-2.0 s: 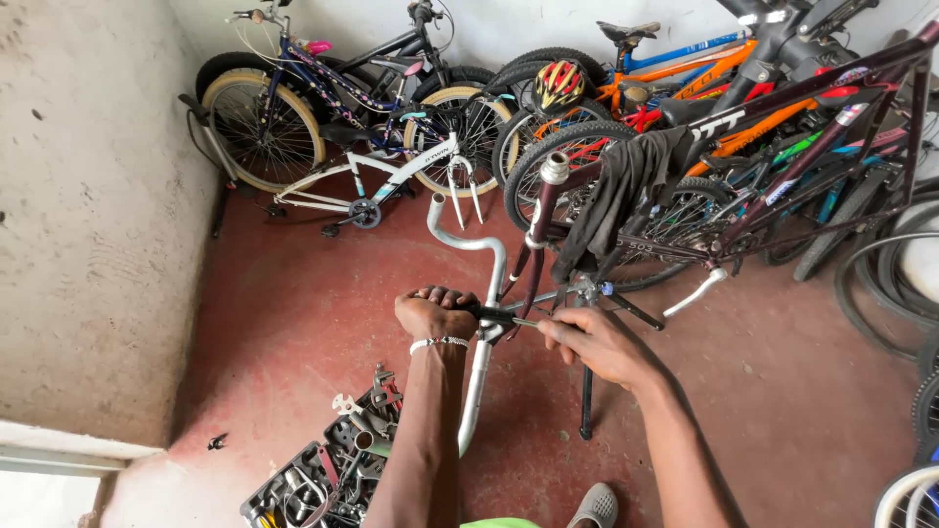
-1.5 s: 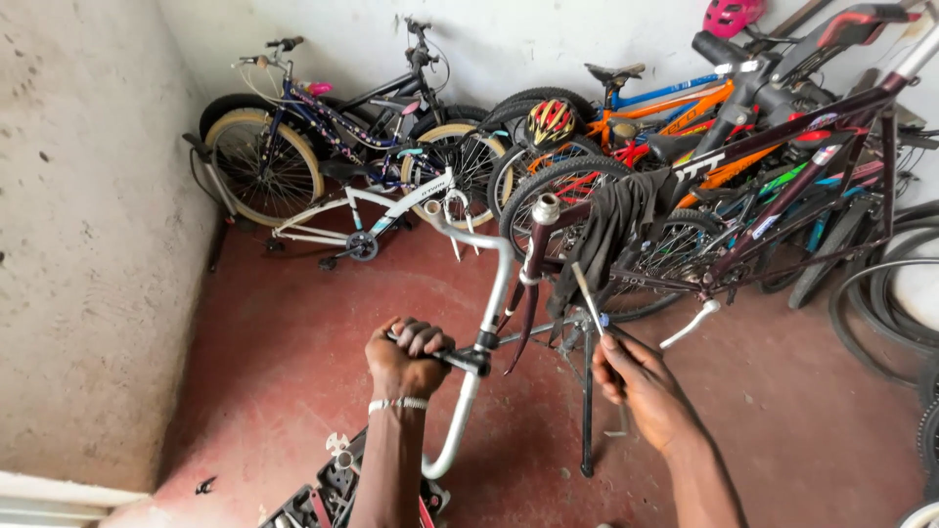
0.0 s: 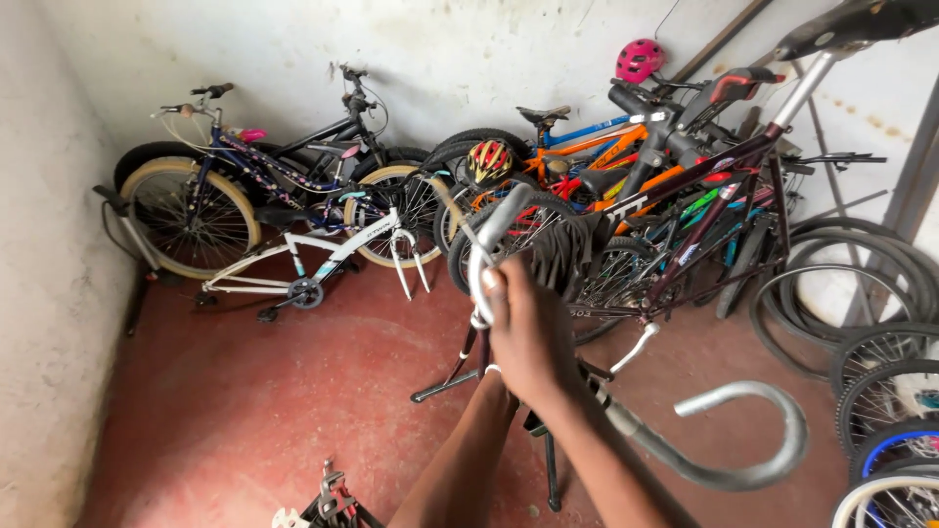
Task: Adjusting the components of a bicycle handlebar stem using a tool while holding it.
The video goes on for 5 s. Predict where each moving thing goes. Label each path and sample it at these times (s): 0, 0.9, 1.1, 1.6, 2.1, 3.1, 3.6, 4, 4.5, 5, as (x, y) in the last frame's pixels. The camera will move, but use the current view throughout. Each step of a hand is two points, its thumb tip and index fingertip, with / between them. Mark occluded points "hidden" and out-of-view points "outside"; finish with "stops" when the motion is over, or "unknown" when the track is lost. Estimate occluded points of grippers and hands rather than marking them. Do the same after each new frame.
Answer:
silver drop handlebar with black stem: (609, 408) (588, 384) (582, 383) (624, 344) (620, 285) (601, 222) (602, 227) (608, 221) (604, 235) (604, 244)
long metal stem bolt: (462, 223) (440, 205) (433, 209) (408, 215) (564, 41) outside (537, 61) (545, 97) (538, 127) (643, 141)
left hand: (497, 293)/(490, 294) (422, 311)/(420, 319) (436, 343)/(432, 360) (472, 282)/(472, 315) (529, 262)/(576, 272) (568, 229)/(602, 225) (584, 225)/(623, 233) (586, 227)/(621, 245) (590, 229)/(579, 262) (543, 243)/(554, 268)
right hand: (494, 270)/(491, 277) (468, 245)/(470, 254) (462, 253)/(465, 262) (456, 282)/(466, 278) (589, 98)/(585, 123) (567, 25)/(545, 53) (558, 79)/(549, 102) (556, 122)/(565, 131) (558, 154)/(565, 153) (642, 164)/(626, 180)

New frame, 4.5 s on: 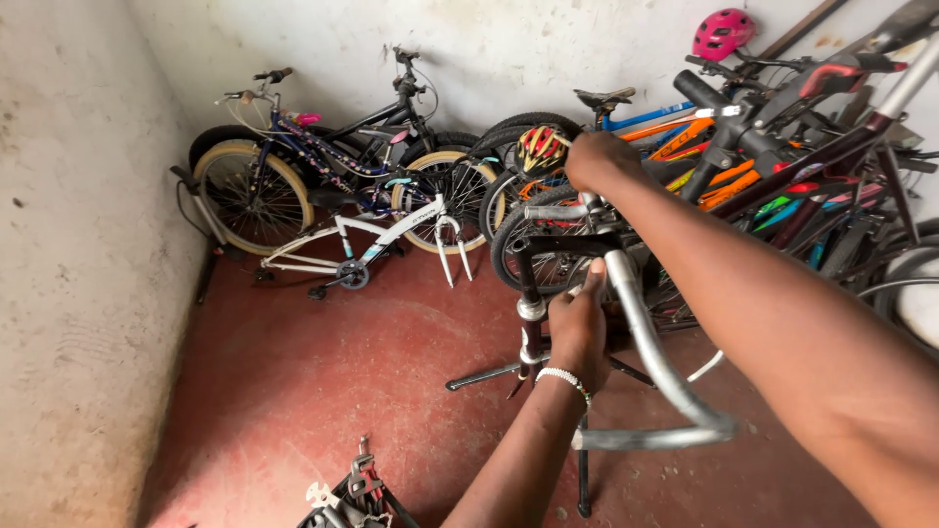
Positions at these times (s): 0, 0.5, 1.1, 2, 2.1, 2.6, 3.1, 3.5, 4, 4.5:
long metal stem bolt: (563, 141) (674, 163) (664, 225) (627, 291) (540, 316) (436, 379) (393, 381) (365, 384) (346, 382) (349, 394)
dark grey rag: (583, 273) (583, 273) (583, 273) (634, 505) outside (422, 461) (441, 526) (416, 461) (433, 469) (448, 425)
left hand: (606, 258)/(595, 290) (550, 272)/(562, 298) (498, 290)/(560, 269) (545, 390)/(571, 361) (535, 427)/(558, 407) (376, 411)/(417, 440) (421, 399)/(440, 406) (387, 384)/(405, 398) (372, 388)/(390, 394) (345, 385)/(367, 374)
right hand: (583, 171)/(592, 169) (671, 189)/(653, 204) (666, 251)/(645, 271) (651, 351)/(652, 383) (572, 373)/(583, 414) (437, 416)/(432, 416) (421, 431)/(428, 416) (414, 458)/(420, 461) (439, 438)/(434, 487) (478, 423)/(473, 449)

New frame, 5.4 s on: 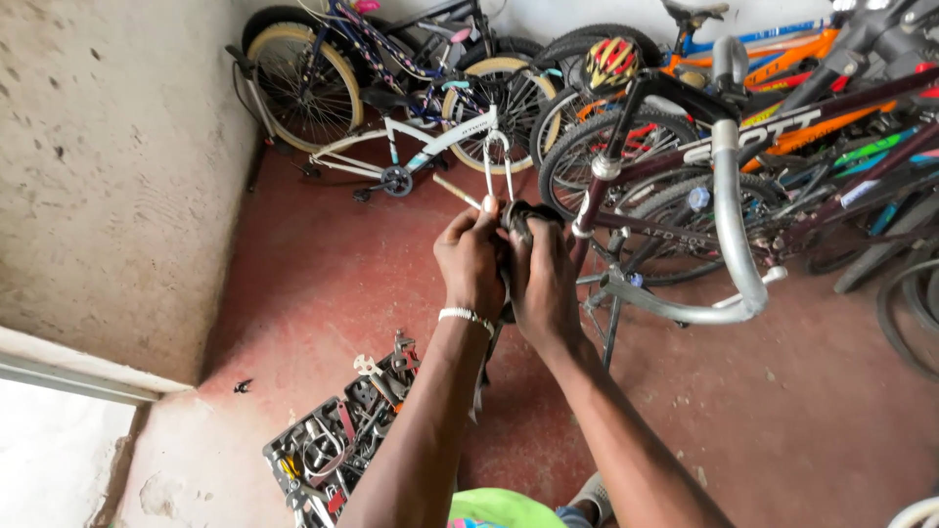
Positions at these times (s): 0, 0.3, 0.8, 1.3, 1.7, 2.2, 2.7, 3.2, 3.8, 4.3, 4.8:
long metal stem bolt: (464, 197) (475, 193) (492, 216) (510, 228) (493, 221) (521, 234) (545, 240) (495, 253) (473, 248) (478, 250) (481, 254)
dark grey rag: (516, 242) (527, 275) (534, 274) (522, 341) (510, 344) (511, 347) (503, 336) (506, 330) (506, 325) (499, 311) (501, 334)
left hand: (493, 201)/(499, 217) (504, 202)/(515, 204) (496, 213)/(503, 196) (528, 240)/(536, 221) (504, 229)/(523, 224) (517, 250)/(540, 275) (508, 285)/(510, 294) (500, 285)/(503, 300) (500, 274)/(505, 284) (489, 279)/(493, 281) (499, 279)/(497, 279)
right hand: (512, 235)/(518, 227) (540, 227)/(537, 247) (561, 251)/(548, 271) (563, 245)/(556, 252) (529, 265)/(531, 258) (528, 269)/(522, 290) (525, 278)/(521, 286) (509, 273)/(503, 276) (545, 271)/(544, 287) (525, 277)/(512, 303) (522, 276)/(532, 277)

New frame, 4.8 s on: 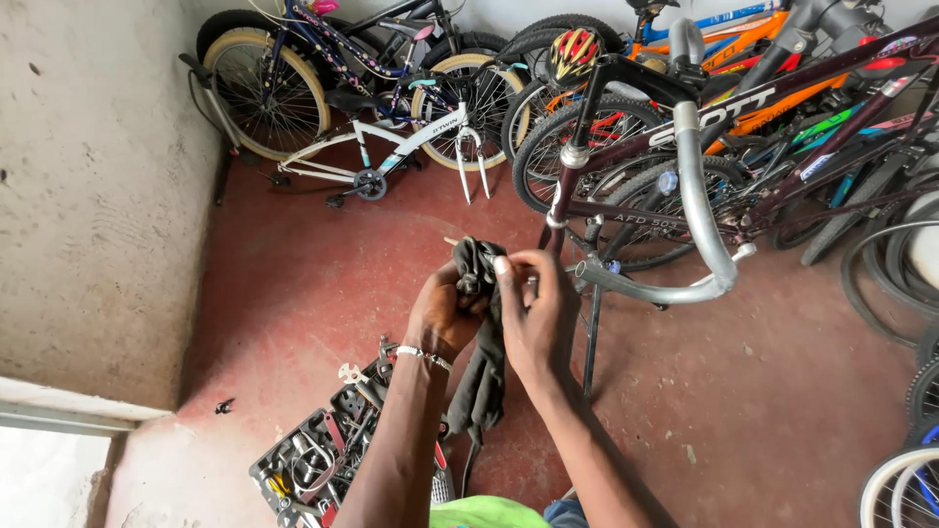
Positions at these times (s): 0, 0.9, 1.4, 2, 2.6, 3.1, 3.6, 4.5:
long metal stem bolt: (456, 243) (463, 240) (474, 247) (484, 246) (480, 264) (492, 266) (484, 282) (480, 275)
L-shaped hex key: hidden (477, 355) (492, 360) (511, 364) (505, 373) hidden hidden (487, 377)
dark grey rag: (481, 323) (460, 254) (464, 242) (477, 254) (466, 252) (477, 278) (478, 254) (477, 256)
left hand: (477, 268)/(475, 268) (454, 250)/(448, 240) (461, 235)/(455, 234) (473, 239)/(465, 250) (459, 258)/(465, 245) (474, 234)/(476, 235) (454, 242)/(474, 253) (453, 233)/(468, 237)
right hand: (497, 261)/(508, 262) (477, 258)/(480, 287) (490, 274)/(494, 303) (501, 274)/(484, 295) (488, 280)/(481, 301) (496, 290)/(499, 302) (493, 304)/(488, 315) (487, 287)/(481, 319)

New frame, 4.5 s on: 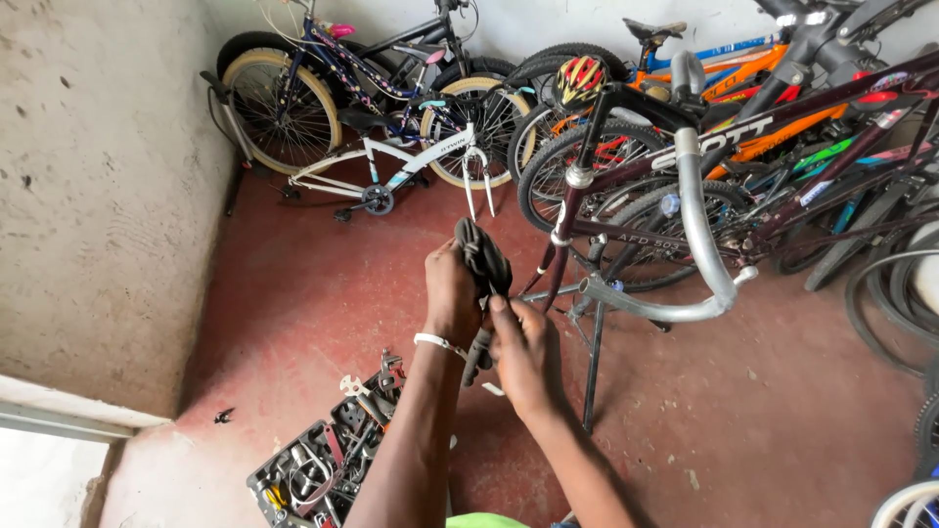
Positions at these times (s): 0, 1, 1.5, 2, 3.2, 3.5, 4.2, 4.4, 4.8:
long metal stem bolt: (487, 289) (515, 268) (492, 262) (510, 264) (506, 266) (511, 263) (522, 259) (513, 250) (530, 246)
L-shaped hex key: (493, 389) (526, 371) hidden hidden hidden hidden hidden hidden hidden
dark grey rag: (484, 271) (503, 272) (501, 321) (503, 291) (500, 302) (506, 301) (513, 297) (510, 304) (527, 310)
left hand: (461, 248)/(476, 253) (497, 256)/(502, 251) (454, 254)/(459, 249) (489, 260)/(483, 253) (470, 252)/(470, 254) (482, 266)/(474, 264) (499, 265)/(503, 257) (487, 250)/(490, 245) (481, 249)/(487, 249)
right hand: (495, 301)/(488, 332) (508, 295)/(519, 280) (548, 284)/(539, 266) (541, 246)/(537, 284) (542, 249)/(523, 289) (545, 245)/(527, 254) (556, 237)/(544, 264) (538, 242)/(540, 264) (559, 248)/(565, 266)

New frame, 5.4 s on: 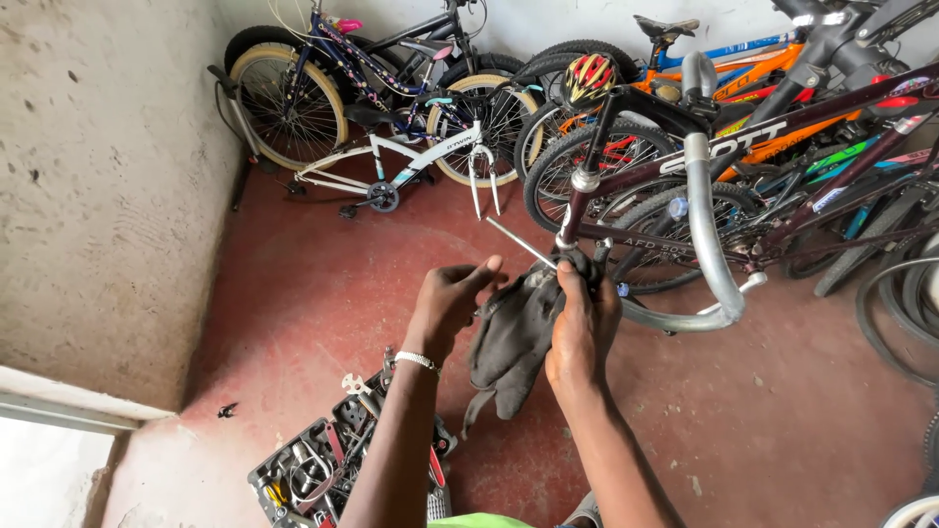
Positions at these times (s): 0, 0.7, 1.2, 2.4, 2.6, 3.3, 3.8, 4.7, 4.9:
long metal stem bolt: (524, 243) (484, 275) (463, 276) (463, 274) (454, 262) (473, 266) (453, 267) stops
dark grey rag: (521, 330) (523, 324) (515, 337) (525, 329) (522, 307) (522, 346) (499, 321) (513, 343) (514, 293)
small metal wedge nut: (482, 272) (491, 249) (524, 279) (519, 264) (518, 262) (512, 257) (509, 253) (519, 253) hidden
left hand: (504, 257)/(500, 278) (479, 228)/(489, 265) (462, 240)/(492, 249) (505, 258)/(520, 258) (486, 239)/(502, 257) (519, 256)/(513, 272) (501, 251)/(499, 267) (519, 252)/(521, 263) (512, 257)/(515, 265)
right hand: (567, 259)/(568, 279) (524, 285)/(520, 278) (519, 287)/(519, 286) (541, 252)/(543, 271) (544, 272)/(541, 279) (524, 240)/(532, 271) (533, 238)/(514, 263) (528, 235)/(537, 261) (513, 251)/(527, 275)

